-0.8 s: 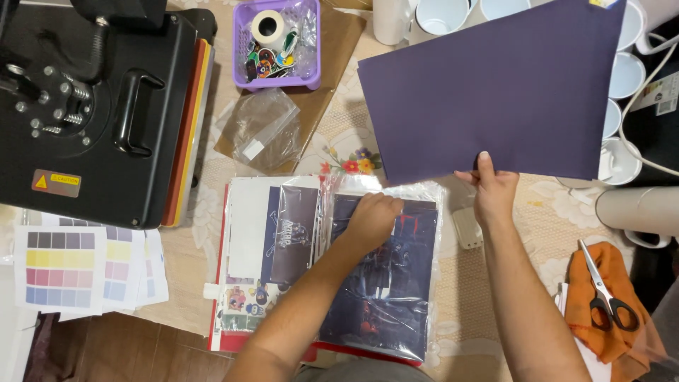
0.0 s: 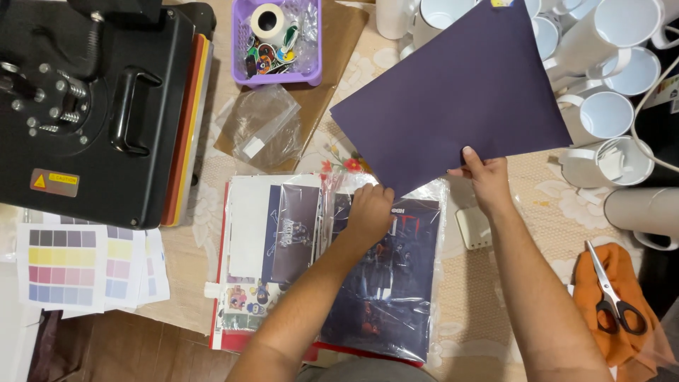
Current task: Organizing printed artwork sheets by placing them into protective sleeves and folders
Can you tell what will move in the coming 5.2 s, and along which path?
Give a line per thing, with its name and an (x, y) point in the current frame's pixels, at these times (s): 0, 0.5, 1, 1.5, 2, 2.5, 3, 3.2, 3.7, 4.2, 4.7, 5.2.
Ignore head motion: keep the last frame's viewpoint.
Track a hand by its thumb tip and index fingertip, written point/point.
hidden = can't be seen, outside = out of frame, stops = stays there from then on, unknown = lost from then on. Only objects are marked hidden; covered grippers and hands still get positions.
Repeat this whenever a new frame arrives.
dark purple sheet: (454, 101) (449, 106) (413, 129) (419, 118) (399, 138) (389, 169) (392, 175) (386, 181) (378, 200) hidden hidden hidden
gray printed chart in plastic sleeve: hidden hidden hidden hidden hidden hidden hidden hidden hidden outside outside (653, 137)
left hand: (390, 220)/(388, 201) (389, 220)/(389, 220) (356, 207)/(357, 208) (353, 209)/(348, 203) (347, 206)/(343, 202) (347, 208)/(345, 200) (348, 207)/(343, 202) (348, 206)/(343, 201) (346, 205)/(344, 201) (352, 204)/(345, 200) (337, 187)/(333, 184) (343, 187)/(363, 196)
right hand: (466, 151)/(462, 149) (462, 151)/(458, 148) (458, 150)/(457, 147) (459, 135)/(465, 153) (446, 141)/(448, 144) (420, 176)/(423, 165) (427, 164)/(420, 147) (421, 190)/(411, 173) (397, 207)/(392, 204) (468, 157)/(476, 144) outside (653, 269)/(629, 279)

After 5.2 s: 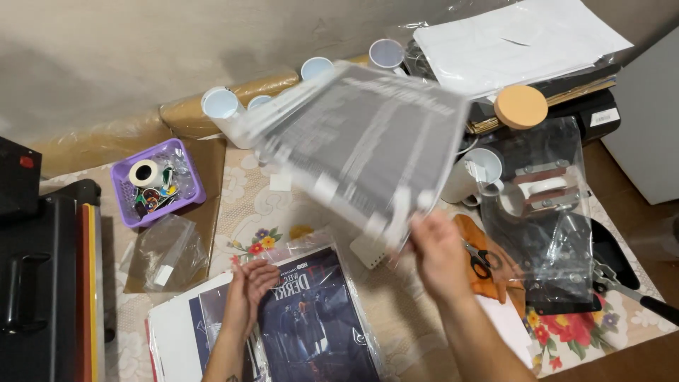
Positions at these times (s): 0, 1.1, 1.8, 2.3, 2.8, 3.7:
gray printed chart in plastic sleeve: (366, 146) (313, 316) (328, 332) stops
white sheets in clear plastic bag: (515, 45) (515, 45) (512, 29) (529, 17) (515, 15) (251, 287)
round tan wooden disc: (521, 106) (521, 106) (521, 106) (526, 113) (513, 119) hidden
left hand: (239, 265)/(262, 264) (262, 328)/(262, 325) (323, 194)/(335, 188) (422, 61)/(427, 67) (411, 91)/(393, 70) (296, 329)/(282, 311)
right hand: (416, 214)/(412, 226) (388, 196)/(388, 188) (447, 79)/(446, 73) (435, 101)/(443, 77) (546, 100)/(540, 103) (353, 263)/(359, 239)

